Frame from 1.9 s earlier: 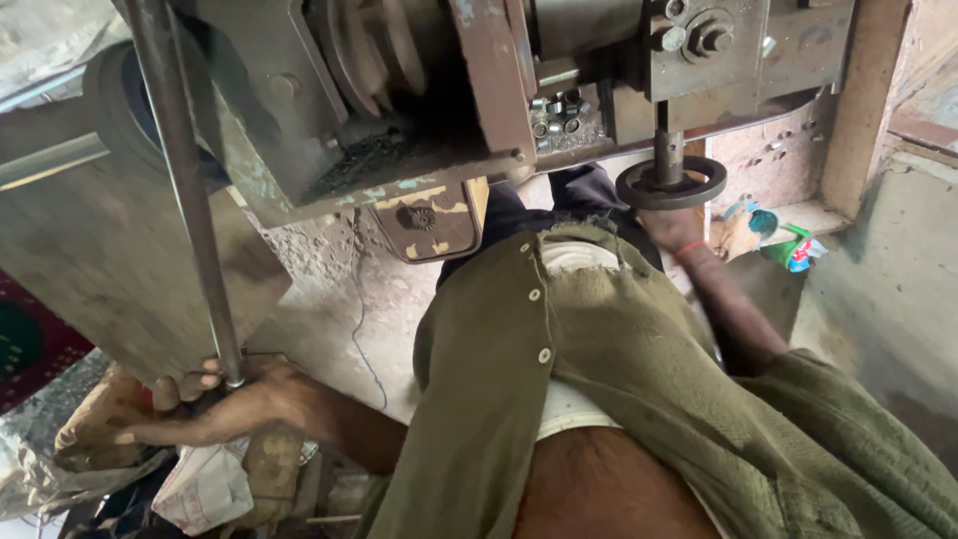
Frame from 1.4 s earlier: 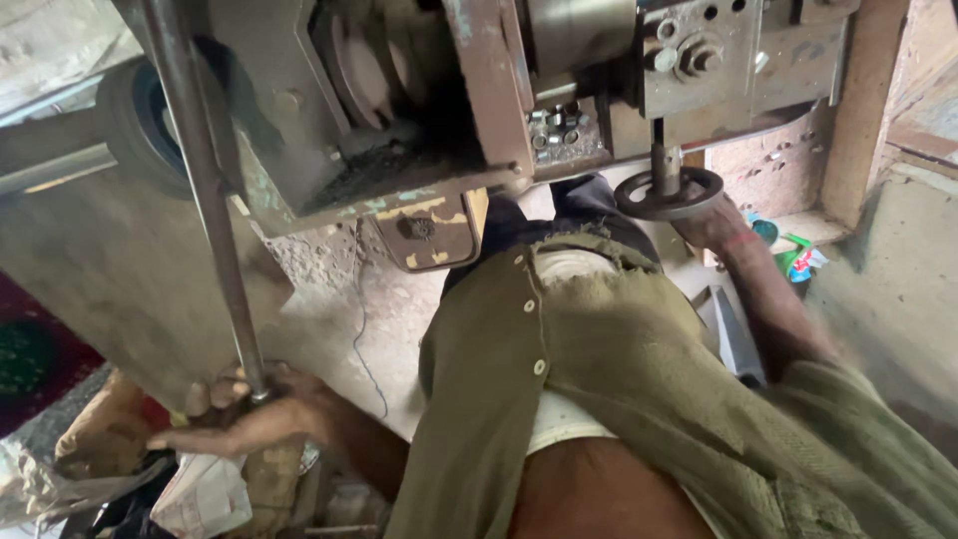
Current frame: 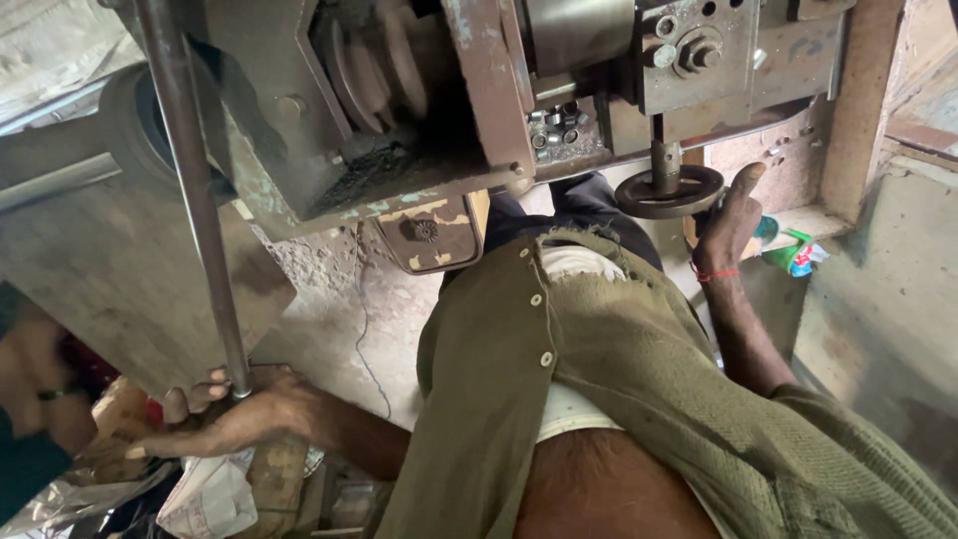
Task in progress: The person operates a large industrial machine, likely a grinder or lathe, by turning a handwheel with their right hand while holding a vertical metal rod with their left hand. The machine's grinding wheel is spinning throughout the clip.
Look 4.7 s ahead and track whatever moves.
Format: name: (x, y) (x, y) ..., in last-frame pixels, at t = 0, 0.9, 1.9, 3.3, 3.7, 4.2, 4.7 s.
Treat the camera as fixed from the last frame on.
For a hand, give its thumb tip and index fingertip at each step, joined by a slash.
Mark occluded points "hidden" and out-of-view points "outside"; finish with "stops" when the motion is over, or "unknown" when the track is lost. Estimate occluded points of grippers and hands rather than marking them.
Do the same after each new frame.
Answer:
left hand: (140, 450)/(132, 413) (151, 446)/(163, 401) (125, 440)/(168, 394) (145, 452)/(192, 402) (125, 438)/(176, 388) (123, 447)/(170, 402) (123, 447)/(169, 399)
right hand: (763, 168)/(712, 209) (641, 214)/(620, 195) (740, 177)/(689, 183) (663, 194)/(632, 190) (685, 217)/(668, 215) (732, 176)/(682, 182) (755, 171)/(711, 214)

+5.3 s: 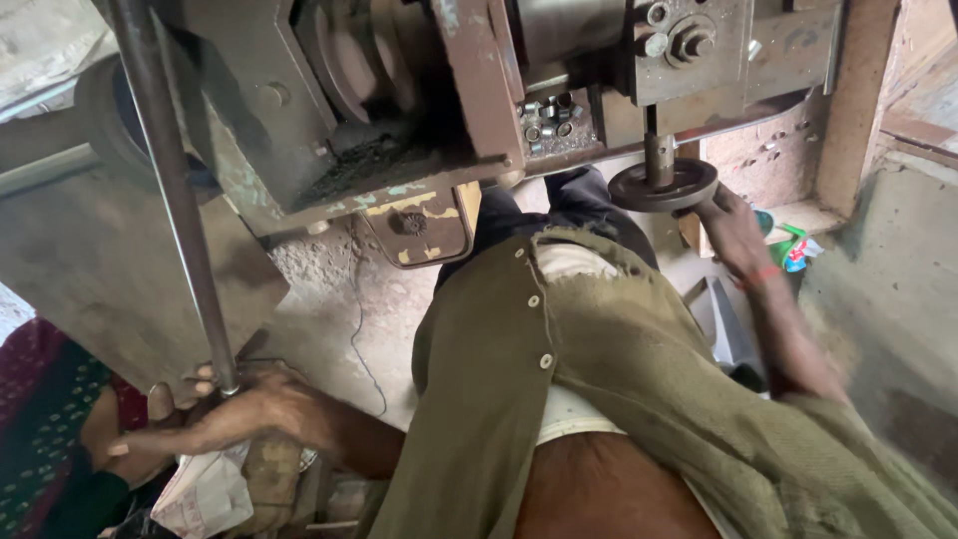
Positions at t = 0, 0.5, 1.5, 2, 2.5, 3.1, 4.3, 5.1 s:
long steel lever rod: (180, 196) (193, 199) (185, 198) (188, 197) (182, 196) (195, 203) stops
left hand: (126, 439)/(160, 393) (124, 443)/(137, 399) (121, 441)/(163, 392) (124, 445)/(169, 399) (119, 441)/(161, 393) (128, 446)/(175, 396) (133, 443)/(151, 399) (140, 451)/(185, 396)
right hand: (684, 198)/(673, 201) (639, 197)/(622, 190) (762, 173)/(706, 192) (711, 185)/(679, 218) (679, 228)/(656, 227) (668, 228)/(650, 226) (752, 172)/(710, 200) (655, 199)/(631, 193)

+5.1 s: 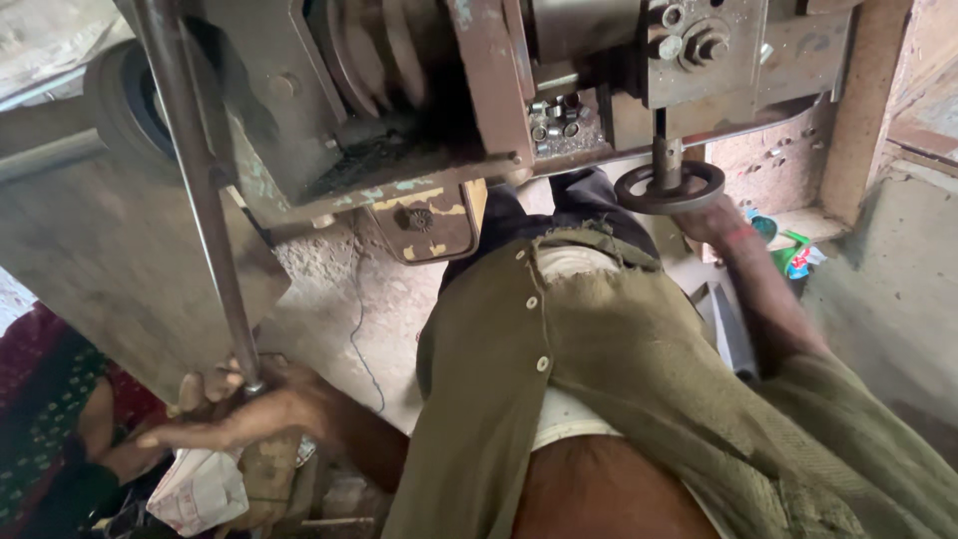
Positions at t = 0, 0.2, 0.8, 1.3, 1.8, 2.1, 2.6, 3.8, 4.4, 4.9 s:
long steel lever rod: (204, 196) (197, 192) (193, 190) (190, 193) (190, 192) (184, 195) (194, 189) stops
left hand: (141, 443)/(186, 389) (127, 437)/(166, 392) (131, 438)/(168, 393) (126, 441)/(145, 406) (121, 433)/(159, 380) (125, 439)/(167, 392) (115, 433)/(168, 385) (128, 436)/(169, 391) (119, 433)/(163, 385) (120, 437)/(158, 392)
right hand: (658, 198)/(634, 192) (638, 202)/(623, 190) (683, 188)/(662, 210) (763, 166)/(720, 210) (630, 197)/(634, 199) (675, 232)/(651, 241) (631, 215)/(614, 196) (761, 166)/(718, 212) (686, 226)/(667, 222) (627, 213)/(617, 199)

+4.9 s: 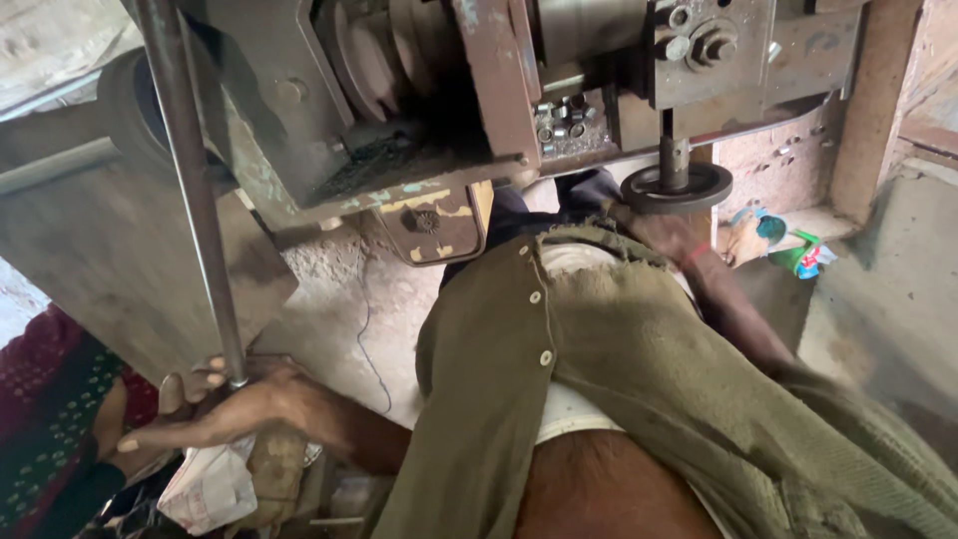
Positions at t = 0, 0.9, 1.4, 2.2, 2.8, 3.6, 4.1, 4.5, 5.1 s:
left hand: (128, 436)/(165, 392) (138, 437)/(179, 390) (137, 436)/(183, 386) (149, 432)/(191, 383) (139, 442)/(136, 394) (151, 440)/(128, 407) (138, 433)/(154, 383) (148, 440)/(121, 409) (146, 436)/(153, 383)
right hand: (631, 214)/(621, 200) (772, 166)/(725, 206) (701, 193)/(676, 211) (665, 195)/(646, 184) (674, 202)/(661, 215) (750, 172)/(712, 216) (706, 219)/(694, 223) (653, 199)/(639, 180) (657, 209)/(655, 227)

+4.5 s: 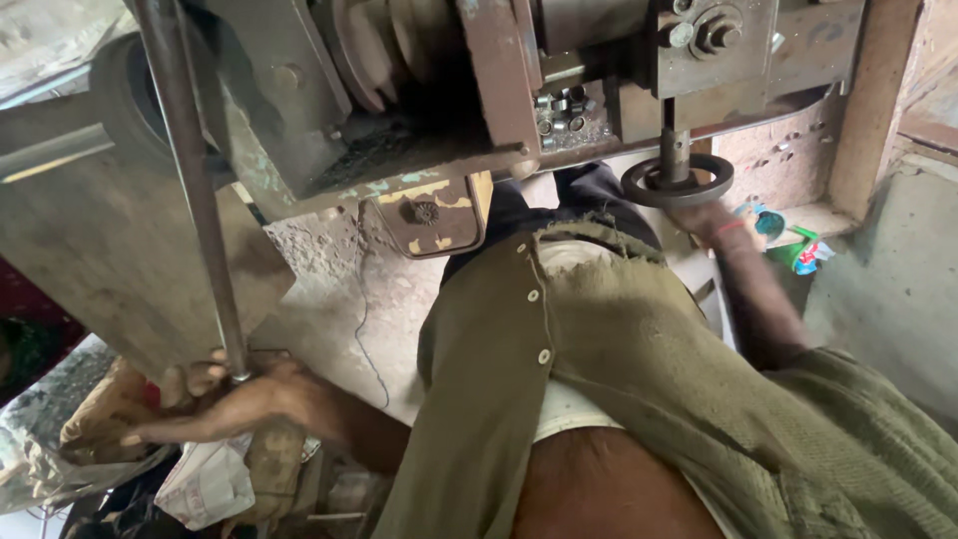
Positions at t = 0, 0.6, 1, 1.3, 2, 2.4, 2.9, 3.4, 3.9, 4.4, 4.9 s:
long steel lever rod: (196, 189) (199, 188) (203, 188) (207, 187) (199, 187) (236, 192) (230, 186) (203, 179) (207, 180) (219, 192) (219, 195)
left hand: (141, 438)/(113, 406) (139, 433)/(147, 381) (142, 433)/(124, 407) (145, 434)/(129, 406) (125, 433)/(138, 373) (143, 438)/(153, 386) (193, 441)/(221, 386) (138, 436)/(112, 397) (137, 431)/(190, 391) (133, 433)/(157, 375) (142, 431)/(164, 389)
right hand: (651, 199)/(636, 180) (654, 208)/(652, 226) (780, 168)/(722, 188) (781, 165)/(732, 212) (666, 230)/(656, 229) (648, 198)/(626, 187) (641, 198)/(645, 189) (706, 206)/(692, 207) (760, 178)/(708, 184) (787, 169)/(741, 218) (649, 189)/(651, 190)

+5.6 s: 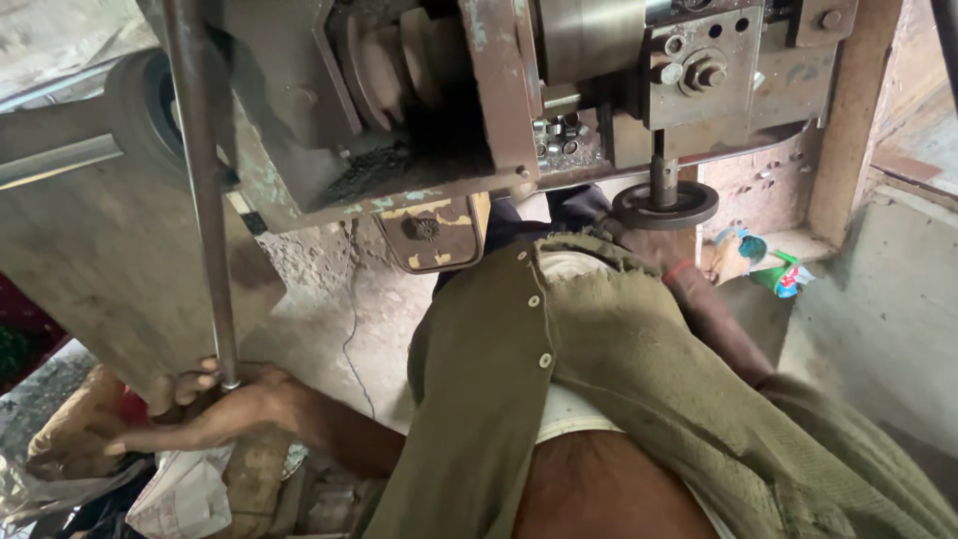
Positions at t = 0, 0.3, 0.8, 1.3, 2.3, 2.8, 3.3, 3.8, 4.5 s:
left hand: (118, 438)/(169, 397) (113, 444)/(164, 397) (119, 444)/(175, 402) (121, 448)/(169, 395) (119, 440)/(178, 404) (117, 432)/(168, 389) (122, 440)/(175, 400) (135, 437)/(122, 394) (166, 406)/(102, 438)
right hand: (613, 223)/(609, 199) (668, 200)/(664, 194) (749, 193)/(690, 193) (719, 195)/(683, 229) (615, 229)/(617, 227) (679, 208)/(665, 235) (752, 189)/(710, 229) (622, 211)/(621, 204) (628, 221)/(625, 204)

